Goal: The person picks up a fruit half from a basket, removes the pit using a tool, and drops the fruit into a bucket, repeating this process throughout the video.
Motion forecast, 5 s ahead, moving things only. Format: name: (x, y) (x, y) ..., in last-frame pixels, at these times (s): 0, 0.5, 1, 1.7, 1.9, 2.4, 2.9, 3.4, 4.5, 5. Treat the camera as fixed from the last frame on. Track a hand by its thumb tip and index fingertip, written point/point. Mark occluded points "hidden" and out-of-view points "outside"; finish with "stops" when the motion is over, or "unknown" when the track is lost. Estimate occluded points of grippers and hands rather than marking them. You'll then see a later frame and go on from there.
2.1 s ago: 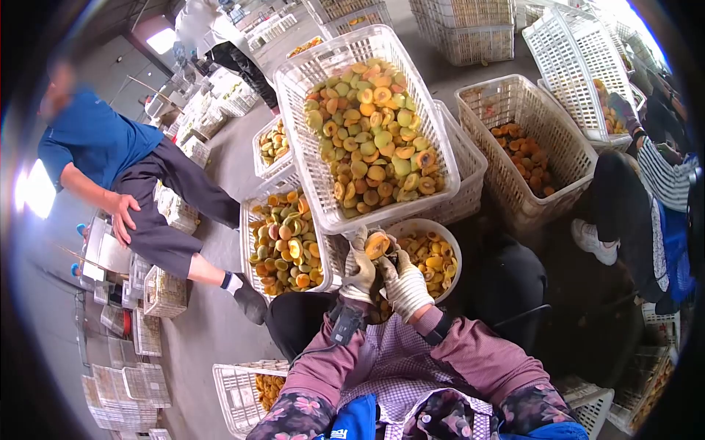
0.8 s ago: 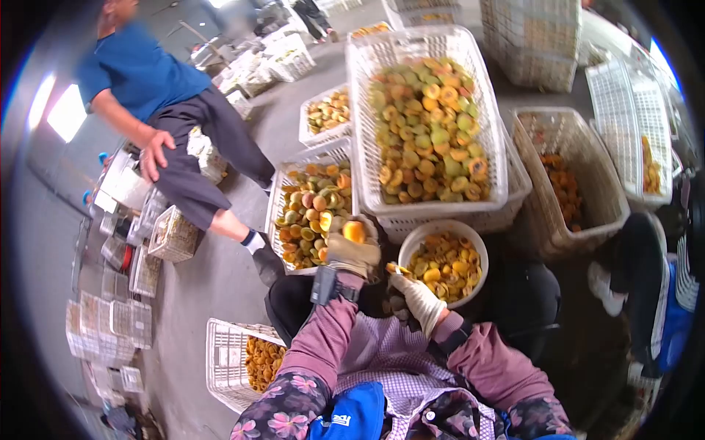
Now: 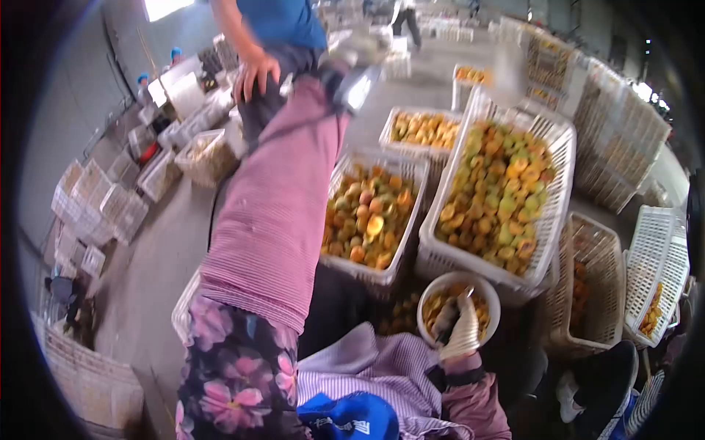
metal pitting knife: (465, 297) (480, 295) (467, 279) (465, 285) (467, 286) (472, 284) (477, 281) (489, 312) (507, 235) (493, 237)
left hand: (378, 47)/(380, 44) (381, 221)/(367, 202) (400, 204)/(394, 193) (368, 216)/(363, 206) (358, 236)/(348, 229) (375, 184)/(370, 171) (376, 250)/(369, 230) (343, 272)/(343, 264) (444, 181)/(440, 177) (527, 105)/(523, 99)
right hand: (465, 294)/(458, 307) (477, 294)/(466, 306) (464, 282)/(457, 292) (462, 288)/(451, 296) (463, 290)/(453, 298) (478, 280)/(472, 288) (472, 285)/(466, 292) (486, 312)/(482, 318) (507, 242)/(512, 245) (480, 248)/(489, 245)

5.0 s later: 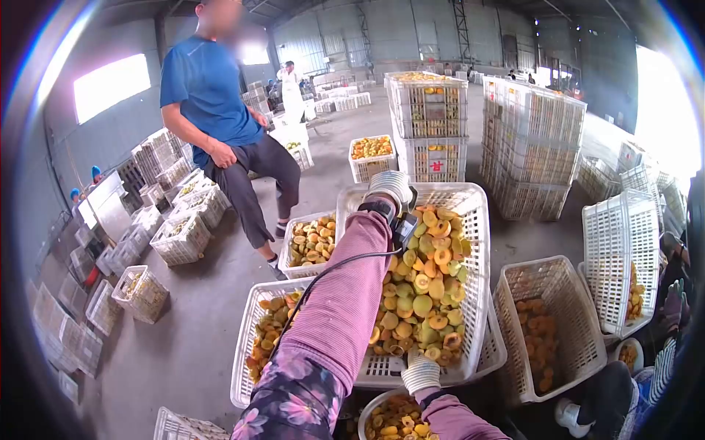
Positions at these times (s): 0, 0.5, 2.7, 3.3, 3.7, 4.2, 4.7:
metal pitting knife: (406, 358) (399, 357) (424, 426) (394, 424) (383, 435) (403, 436) (404, 421)
orange fruit half: hidden hidden (399, 409) (389, 417) (389, 433) (307, 358) hidden
left hand: (408, 195)/(403, 186) (406, 192)/(403, 180) (405, 404)/(405, 391) (378, 402)/(390, 401) (389, 420)/(393, 424) (354, 364)/(346, 354) (396, 407)/(406, 403)
right hand: (402, 362)/(412, 355) (404, 365)/(413, 359) (417, 434)/(415, 432) (388, 428)/(387, 422) outside/(370, 436) (401, 433)/outside (400, 424)/(392, 419)

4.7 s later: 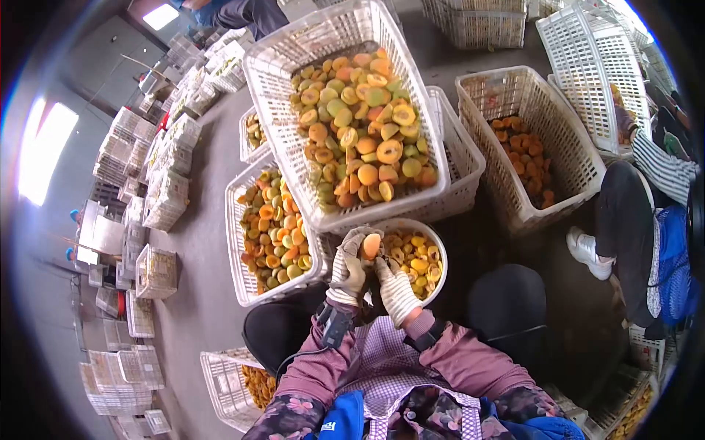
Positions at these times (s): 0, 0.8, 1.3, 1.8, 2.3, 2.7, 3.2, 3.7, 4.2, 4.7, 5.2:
metal pitting knife: (381, 258) (367, 293) (370, 272) (382, 264) (372, 284) (365, 298) (382, 270) (373, 272) (371, 287) (368, 303) (376, 273)
orange fruit half: (371, 245) (364, 279) hidden hidden hidden hidden hidden hidden hidden hidden hidden
orange fruit half: hidden hidden hidden (368, 256) (361, 274) (362, 283) hidden hidden hidden hidden hidden
yellow fruit half: hidden hidden hidden hidden hidden hidden hidden (358, 257) (361, 278) (359, 290) hidden
left hand: (361, 239)/(372, 233) (354, 252)/(366, 266) (322, 178)/(328, 172) (358, 254)/(366, 245) (344, 262)/(362, 259) (354, 265)/(371, 273) (348, 173)/(346, 164) (344, 254)/(352, 249) (335, 257)/(351, 267) (344, 261)/(355, 275) (340, 196)/(337, 186)
right hand: (376, 263)/(370, 260) (361, 301)/(363, 294) (370, 273)/(366, 293) (377, 269)/(372, 265) (367, 291)/(371, 283) (358, 304)/(355, 304) (379, 271)/(371, 289) (369, 278)/(368, 275) (365, 293)/(373, 281) (353, 307)/(351, 309) (376, 272)/(372, 290)

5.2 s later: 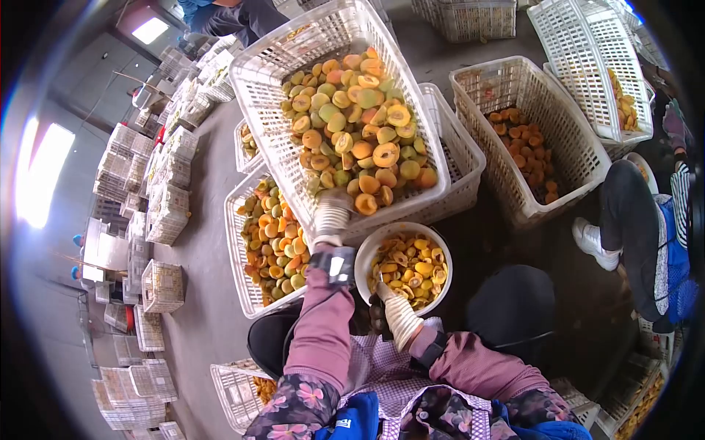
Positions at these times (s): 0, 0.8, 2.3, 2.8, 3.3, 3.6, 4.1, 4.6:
metal pitting knife: (379, 282) (380, 282) hidden (410, 262) (402, 268) (397, 257) (380, 286) hidden
red-orange fruit half: hidden hidden hidden hidden hidden (381, 239) (366, 277) (362, 287)
left hand: (339, 204)/(334, 194) (363, 272)/(364, 259) (372, 205)/(356, 196) (381, 281)/(380, 270) (366, 197)/(360, 183) (372, 232)/(370, 221) (347, 269)/(364, 261) (373, 279)/(377, 259)
right hand: (379, 281)/(376, 300) (373, 289)/(377, 282) (387, 275)/(384, 294) (386, 270)/(390, 264) (392, 268)/(389, 282) (388, 268)/(387, 256) (372, 292)/(388, 280) (371, 306)/(371, 296)

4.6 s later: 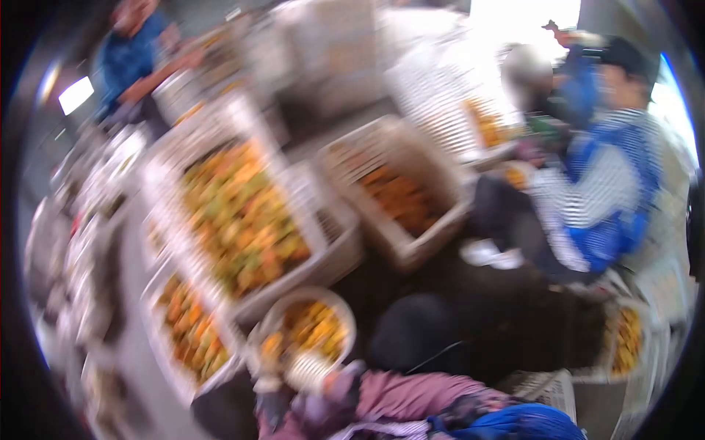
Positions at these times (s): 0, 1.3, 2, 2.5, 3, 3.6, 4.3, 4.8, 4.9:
metal pitting knife: hidden (287, 323) (284, 352) (286, 360) (293, 343) (285, 339) (281, 351) (284, 363) (286, 344)
yellow fruit half: hidden (252, 302) (269, 345) (277, 350) hidden hidden hidden hidden hidden
orange fruit half: hidden hidden hidden hidden hidden (268, 330) (271, 340) (210, 321) (180, 306)
left hand: (278, 337)/(277, 321) (261, 310)/(256, 301) (243, 330)/(259, 332) (264, 331)/(272, 331) (234, 284)/(223, 278) (250, 322)/(264, 319) (265, 347)/(263, 332) (231, 329)/(221, 333) (227, 300)/(221, 293)
right hand: (285, 363)/(284, 355) (288, 342)/(285, 339) (279, 358)/(290, 350) (282, 372)/(287, 362) (290, 343)/(291, 358) (277, 346)/(287, 334) (275, 358)/(281, 354) (279, 359)/(285, 376) (284, 349)/(288, 366)

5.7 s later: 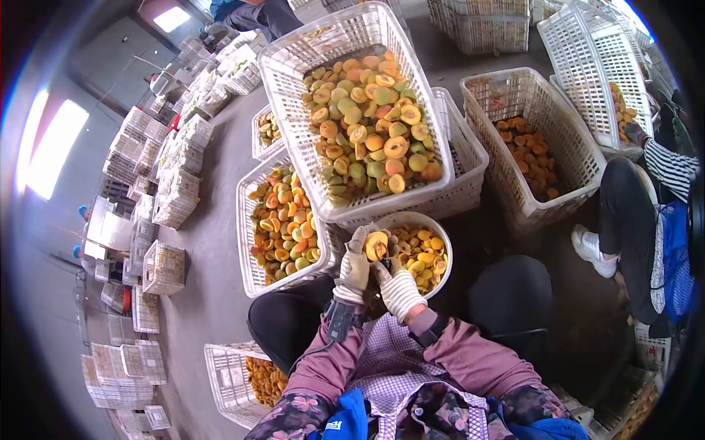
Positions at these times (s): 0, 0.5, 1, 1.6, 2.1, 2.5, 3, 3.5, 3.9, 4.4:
metal pitting knife: (386, 262) (388, 267) (375, 286) (383, 258) (382, 255) (386, 261) (382, 276) (388, 264) (388, 247) (383, 261)
orange fruit half: (377, 245) (375, 254) (374, 270) hidden hidden hidden hidden hidden hidden hidden
green fruit half: hidden hidden hidden hidden (366, 236) (374, 251) (377, 262) hidden hidden hidden
yellow-green fruit half: hidden hidden hidden hidden hidden hidden hidden hidden (365, 186) (372, 251)
left hand: (358, 229)/(379, 229) (357, 238)/(376, 241) (362, 245)/(375, 258) (352, 179)/(348, 164) (362, 241)/(374, 232) (358, 237)/(380, 236) (371, 248)/(384, 253) (320, 189)/(329, 176) (355, 193)/(355, 179) (369, 249)/(363, 240)
right hand: (376, 264)/(378, 263) (379, 267)/(372, 276) (365, 288)/(366, 286) (381, 258)/(380, 258) (378, 263)/(384, 254) (379, 268)/(389, 255) (375, 282)/(377, 278) (386, 263)/(379, 281) (384, 255)/(378, 260) (375, 266)/(391, 261)

